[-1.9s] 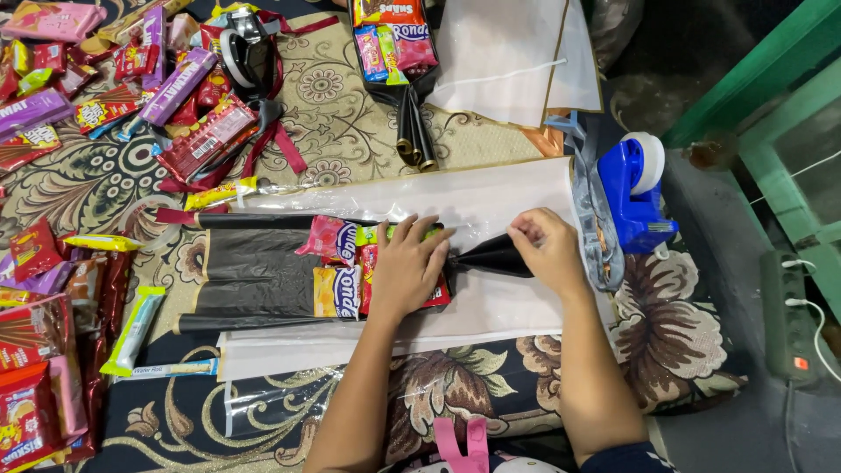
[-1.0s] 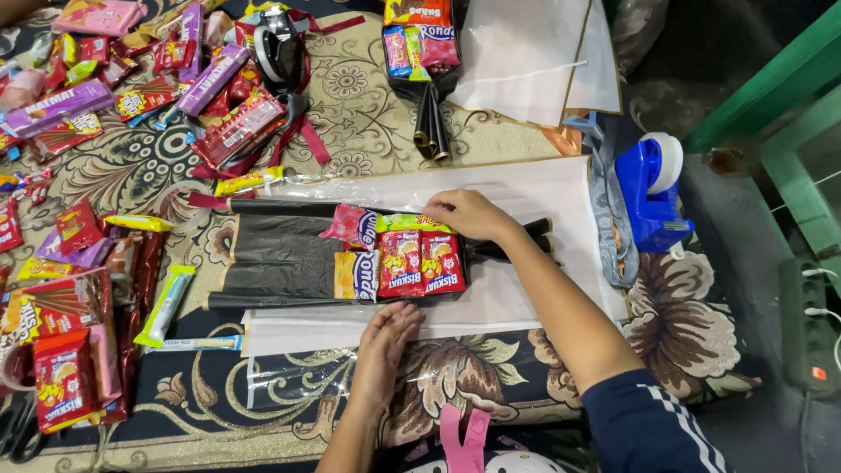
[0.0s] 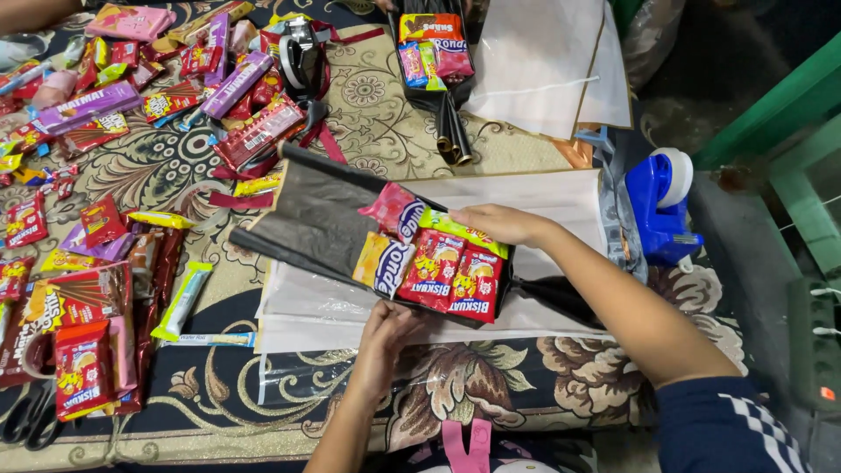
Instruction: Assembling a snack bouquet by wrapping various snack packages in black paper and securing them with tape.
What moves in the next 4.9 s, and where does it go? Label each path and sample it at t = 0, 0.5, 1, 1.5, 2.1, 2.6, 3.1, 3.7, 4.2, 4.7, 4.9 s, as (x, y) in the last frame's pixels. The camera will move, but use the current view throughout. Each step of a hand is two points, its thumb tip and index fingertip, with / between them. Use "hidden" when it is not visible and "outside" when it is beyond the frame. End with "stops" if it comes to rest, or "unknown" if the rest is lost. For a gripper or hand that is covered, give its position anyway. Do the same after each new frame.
left hand: (409, 316)/(407, 311) (420, 199)/(395, 207) (470, 205)/(448, 216) (468, 232)/(471, 213) (460, 256)/(474, 251) (483, 272)/(485, 248) (492, 266)/(490, 248) (494, 268)/(489, 248) (492, 267)/(490, 243) stops
right hand: (453, 216)/(448, 228) (483, 255)/(471, 251) (426, 328)/(407, 337) (481, 308)/(486, 302) (497, 286)/(496, 268) (492, 285)/(490, 266) (501, 284)/(499, 265) (492, 288)/(499, 271) (500, 289)/(503, 271) (500, 270)/(502, 242) (490, 239)/(485, 223)

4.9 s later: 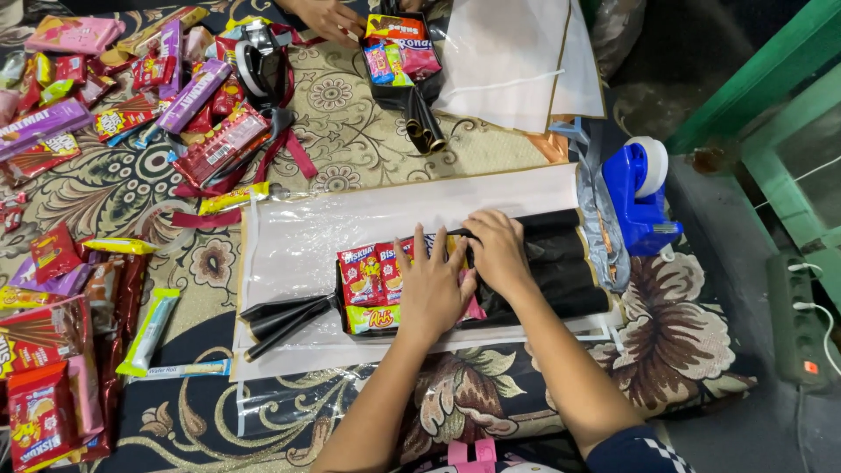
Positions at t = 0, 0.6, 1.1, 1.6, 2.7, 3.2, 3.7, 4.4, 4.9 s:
left hand: (472, 272)/(464, 241) (473, 271)/(455, 238) (473, 271)/(456, 240) (473, 270)/(456, 239) (472, 272)/(471, 265) stops
right hand: (469, 241)/(463, 225) (472, 234)/(470, 232) (471, 237)/(475, 237) (477, 262)/(475, 257) (481, 271)/(471, 271) (487, 281)/(478, 271) (495, 281)/(491, 270) (491, 321)/(480, 310) (485, 299)/(482, 311)

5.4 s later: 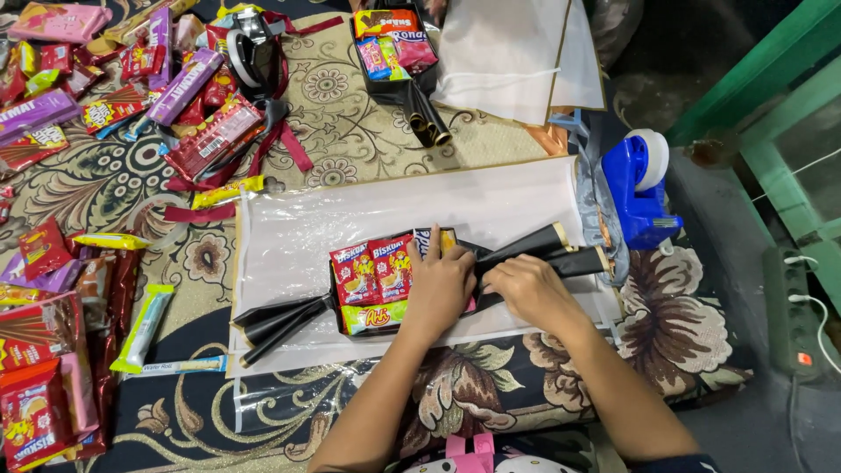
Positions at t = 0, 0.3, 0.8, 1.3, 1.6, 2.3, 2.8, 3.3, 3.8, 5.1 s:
left hand: (470, 273)/(472, 263) (471, 273)/(474, 264) (469, 273)/(472, 268) (461, 261)/(456, 214) (462, 263)/(467, 228) (445, 258)/(447, 214) (486, 284)/(455, 242) (477, 279)/(457, 244) (472, 278)/(467, 255) (465, 282)/(469, 276)
right hand: (484, 283)/(494, 291) (483, 278)/(486, 274) (481, 272)/(472, 251) (474, 270)/(473, 266) (474, 264)/(475, 269) (475, 265)/(473, 268) (478, 264)/(472, 268) (486, 261)/(469, 264) (483, 259)/(478, 269) (560, 271)/(563, 270)

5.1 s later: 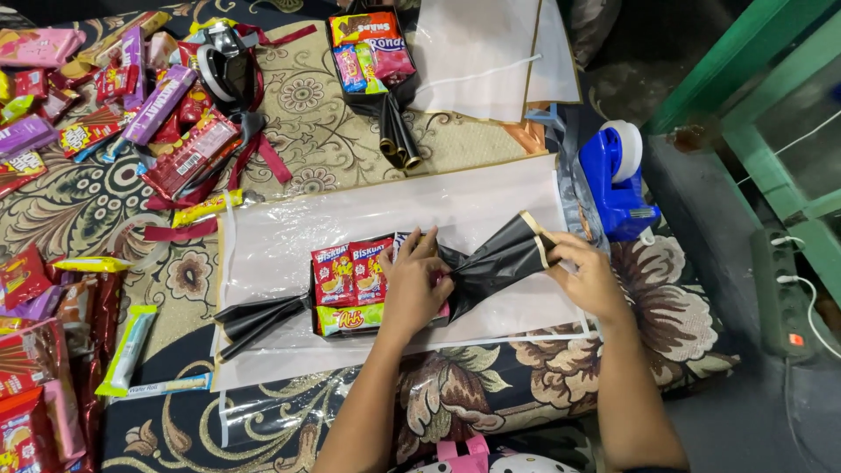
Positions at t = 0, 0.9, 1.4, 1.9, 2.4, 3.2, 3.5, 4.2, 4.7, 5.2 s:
right hand: (541, 266)/(543, 265) (546, 247)/(537, 238) (555, 224)/(545, 224) (572, 226)/(584, 206) (463, 263)/(463, 264) (458, 258)/(462, 273) (469, 254)/(463, 257) (479, 284)/(466, 277) (493, 269)/(484, 270) (459, 265)/(464, 272)

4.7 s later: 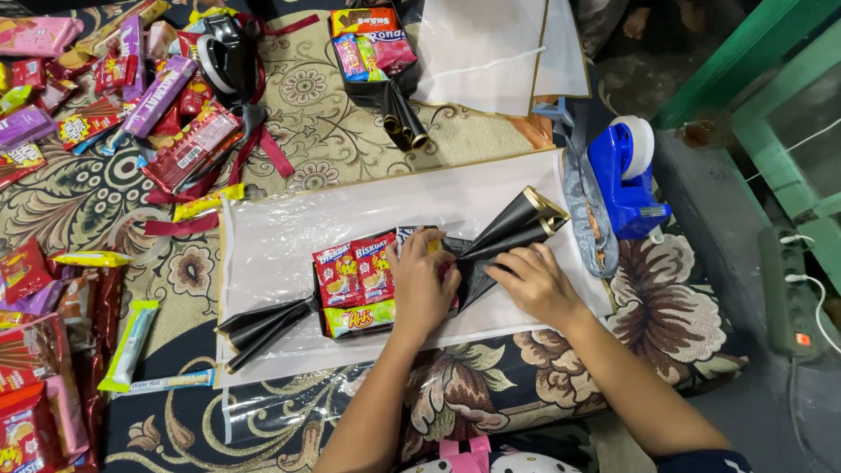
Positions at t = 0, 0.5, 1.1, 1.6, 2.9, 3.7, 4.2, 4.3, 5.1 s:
right hand: (498, 270)/(490, 270) (464, 265)/(469, 272) (493, 268)/(486, 267) (500, 259)/(498, 258) (461, 259)/(467, 262) (456, 250)/(448, 251) (462, 265)/(457, 260) (463, 263)/(461, 265) (464, 254)/(460, 262)

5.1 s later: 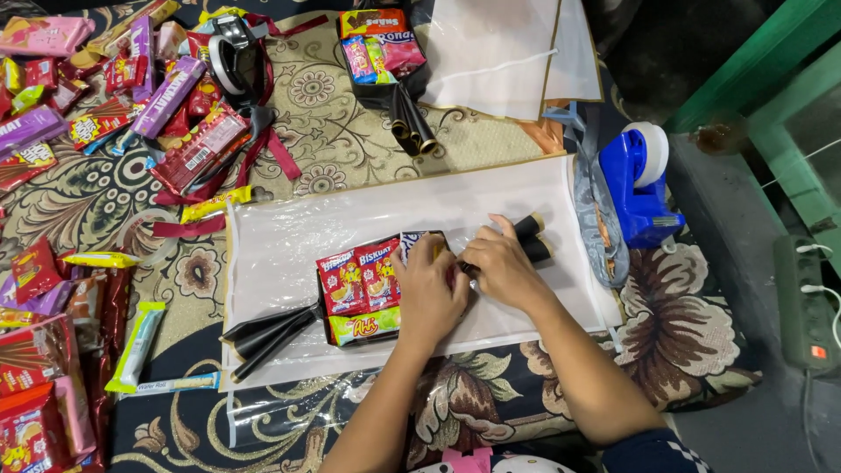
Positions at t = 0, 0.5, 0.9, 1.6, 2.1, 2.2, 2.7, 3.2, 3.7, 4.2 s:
left hand: (457, 274)/(455, 271) (455, 271)/(458, 251) (468, 285)/(458, 260) (460, 283)/(454, 263) stops
right hand: (472, 259)/(467, 267) (468, 258)/(469, 271) (467, 257)/(469, 269) (485, 276)/(474, 237) (523, 270)/(520, 261) (526, 270)/(524, 264) (512, 252)/(511, 246) (512, 236)/(521, 222) (525, 273)/(521, 235) (513, 260)/(512, 238)

